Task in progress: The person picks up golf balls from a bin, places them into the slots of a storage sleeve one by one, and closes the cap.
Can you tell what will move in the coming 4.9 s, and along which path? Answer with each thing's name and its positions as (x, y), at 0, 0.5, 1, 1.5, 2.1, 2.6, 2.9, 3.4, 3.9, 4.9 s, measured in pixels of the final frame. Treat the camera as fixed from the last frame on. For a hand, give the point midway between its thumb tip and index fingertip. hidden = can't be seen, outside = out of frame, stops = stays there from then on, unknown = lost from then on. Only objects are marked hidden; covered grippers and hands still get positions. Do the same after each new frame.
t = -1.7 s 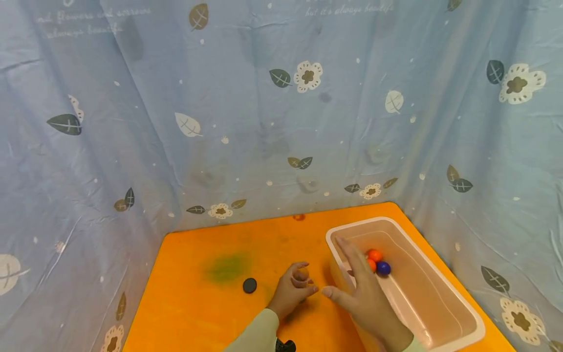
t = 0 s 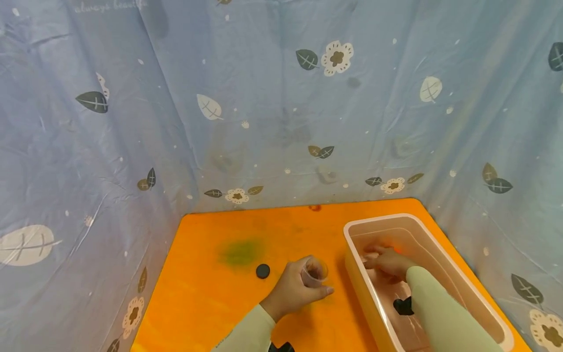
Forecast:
clear plastic storage sleeve: (314, 273) (313, 275) (315, 278) (314, 279) (313, 282) stops
orange golf ball: (381, 261) (375, 257) (369, 254) (363, 241) (336, 261) (323, 281) (311, 288) hidden hidden hidden
left hand: (329, 286) (327, 288) (327, 293) (326, 294) (324, 296) (330, 296) (327, 299) (325, 300) stops

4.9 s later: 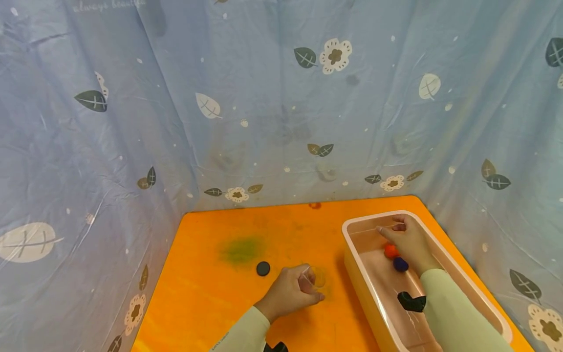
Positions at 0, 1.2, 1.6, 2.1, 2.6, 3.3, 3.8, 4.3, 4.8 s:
orange golf ball: (391, 251) hidden (369, 257) (369, 256) (366, 250) (364, 231) (339, 248) (323, 271) (306, 285)
right hand: (387, 222) (376, 255) (371, 264) (371, 264) (366, 256) (361, 233) (335, 250) (320, 275) (316, 279)

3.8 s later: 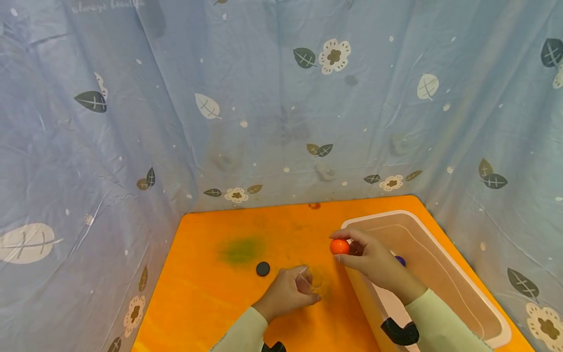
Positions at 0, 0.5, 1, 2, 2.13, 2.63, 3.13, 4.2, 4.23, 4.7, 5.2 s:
orange golf ball: (340, 247) (323, 270) (306, 284) (304, 286) (303, 287) stops
right hand: (335, 249) (320, 275) (316, 279) (331, 256) (338, 249) (367, 228) (385, 230) (386, 257) (387, 257) unknown

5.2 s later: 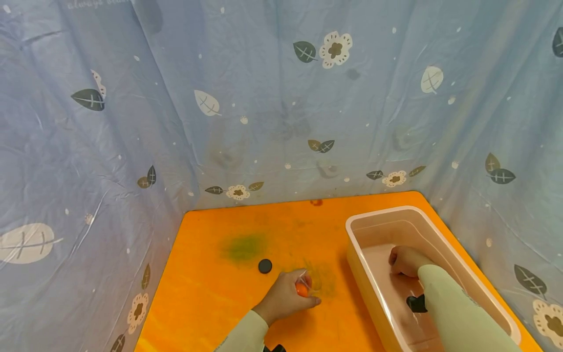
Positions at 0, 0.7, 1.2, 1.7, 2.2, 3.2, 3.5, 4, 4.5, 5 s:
clear plastic storage sleeve: (305, 285) (305, 284) (306, 284) (306, 285) (306, 284) (306, 288) (306, 288) (304, 289) (268, 281) (223, 281)
blue golf ball: hidden (387, 233) (385, 226) (364, 229) (335, 257) (309, 292) (308, 293) (305, 291) (267, 281) (222, 279)
left hand: (318, 296) (319, 296) (319, 296) (319, 296) (319, 297) (325, 298) (324, 299) (321, 299) (284, 286) (239, 280)
right hand: (396, 270) (383, 238) (379, 225) (361, 228) (332, 257) (312, 285) (311, 286) (310, 285) (301, 286) (286, 286)

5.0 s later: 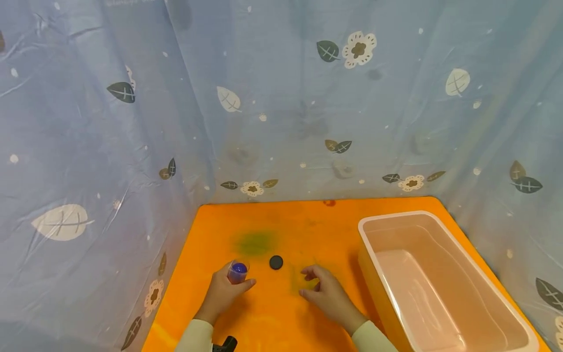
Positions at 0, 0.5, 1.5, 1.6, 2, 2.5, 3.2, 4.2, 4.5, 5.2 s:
clear plastic storage sleeve: (237, 274) (236, 278) (239, 279) (240, 279) (246, 278) (258, 278) (298, 288) (302, 290) (306, 289) (312, 280)
blue golf ball: (238, 271) (238, 275) (240, 276) (241, 276) (246, 275) (259, 275) (300, 285) (304, 288) (306, 287) hidden
round black cap: (276, 262) (276, 262) (276, 264) (280, 264) (305, 272) (331, 277) (311, 282) (315, 287) (318, 286) (314, 274)
left hand: (252, 274) (251, 277) (254, 280) (256, 280) (260, 280) (273, 279) (316, 297) (319, 300) (323, 298) (328, 285)
right hand: (299, 283) (282, 261) (272, 268) (276, 267) (299, 272) (325, 277) (309, 282) (308, 292) (310, 290) (334, 285)

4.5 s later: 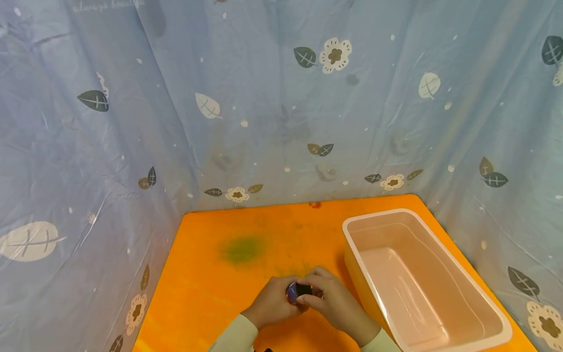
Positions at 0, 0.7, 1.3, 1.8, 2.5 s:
round black cap: (304, 289) (300, 277) stops
left hand: (310, 300) (316, 287) (315, 292) (301, 276) (301, 279)
right hand: (297, 293) (320, 287) (318, 285) (304, 276) (302, 275)

